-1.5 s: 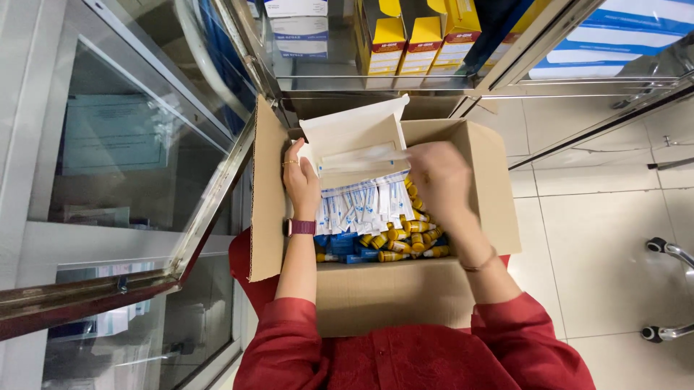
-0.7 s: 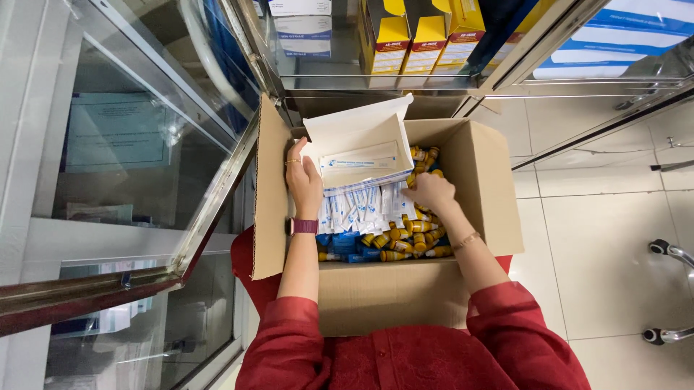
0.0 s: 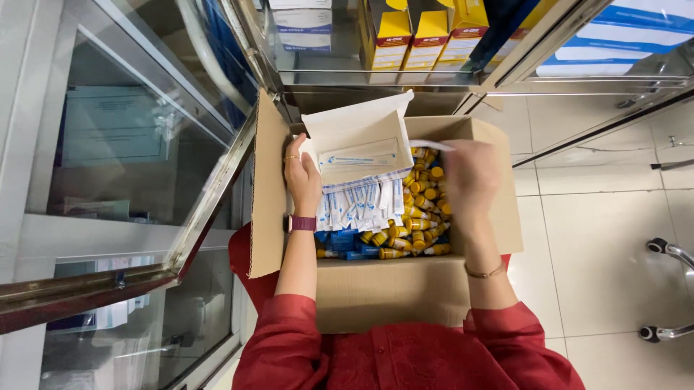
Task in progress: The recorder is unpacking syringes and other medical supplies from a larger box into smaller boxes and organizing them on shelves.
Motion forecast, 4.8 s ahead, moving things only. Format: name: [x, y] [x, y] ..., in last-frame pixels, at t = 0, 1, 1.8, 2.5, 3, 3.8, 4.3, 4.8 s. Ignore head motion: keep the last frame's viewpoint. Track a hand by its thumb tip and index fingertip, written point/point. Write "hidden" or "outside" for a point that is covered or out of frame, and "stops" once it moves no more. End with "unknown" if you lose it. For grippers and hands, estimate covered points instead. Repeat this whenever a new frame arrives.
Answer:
wrapped syringe: [436, 146] [360, 158] [360, 158] hidden hidden hidden hidden hidden
wrapped syringe: hidden hidden [439, 200] [353, 163] [354, 159] [354, 159] hidden hidden
wrapped syringe: hidden hidden hidden hidden hidden [426, 192] [361, 160] [359, 159]
right hand: [448, 155]/[442, 149] [401, 192]/[415, 197] [457, 211]/[463, 205] [384, 165]/[386, 164] [376, 161]/[383, 159] [431, 198]/[438, 192] [400, 163]/[397, 163] [385, 157]/[388, 156]

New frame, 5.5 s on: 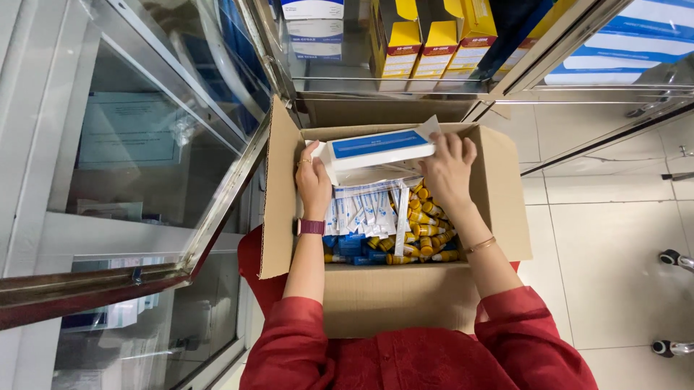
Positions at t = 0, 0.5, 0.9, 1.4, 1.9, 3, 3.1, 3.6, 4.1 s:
wrapped syringe: [401, 221] [401, 221] [401, 221] [401, 221] [403, 221] [371, 175] [361, 175] hidden hidden
left hand: [315, 159]/[316, 142] [315, 161]/[317, 144] [316, 161]/[317, 144] [318, 160]/[314, 142] [317, 160]/[316, 144] [316, 165]/[319, 156] [315, 164]/[316, 151] stops
right hand: [418, 165]/[423, 156] [391, 166]/[412, 163] [404, 161]/[409, 161] [410, 151]/[416, 119] [403, 223]/[395, 218] [386, 187]/[377, 174] [381, 176]/[372, 161] [382, 202]/[394, 201] [399, 212]/[410, 207]

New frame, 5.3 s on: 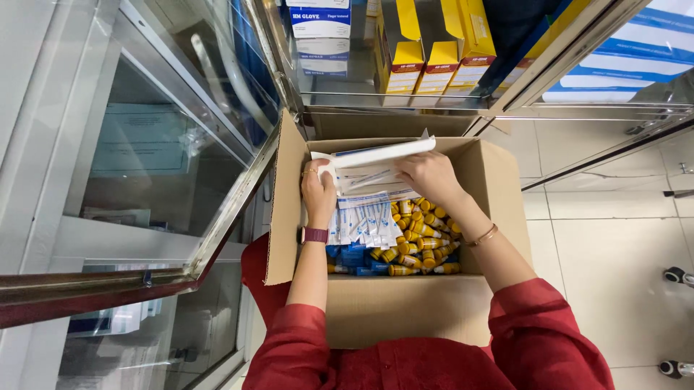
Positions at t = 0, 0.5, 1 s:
right hand: [397, 176]/[401, 170] [390, 171]/[399, 161] [428, 158]/[426, 132]

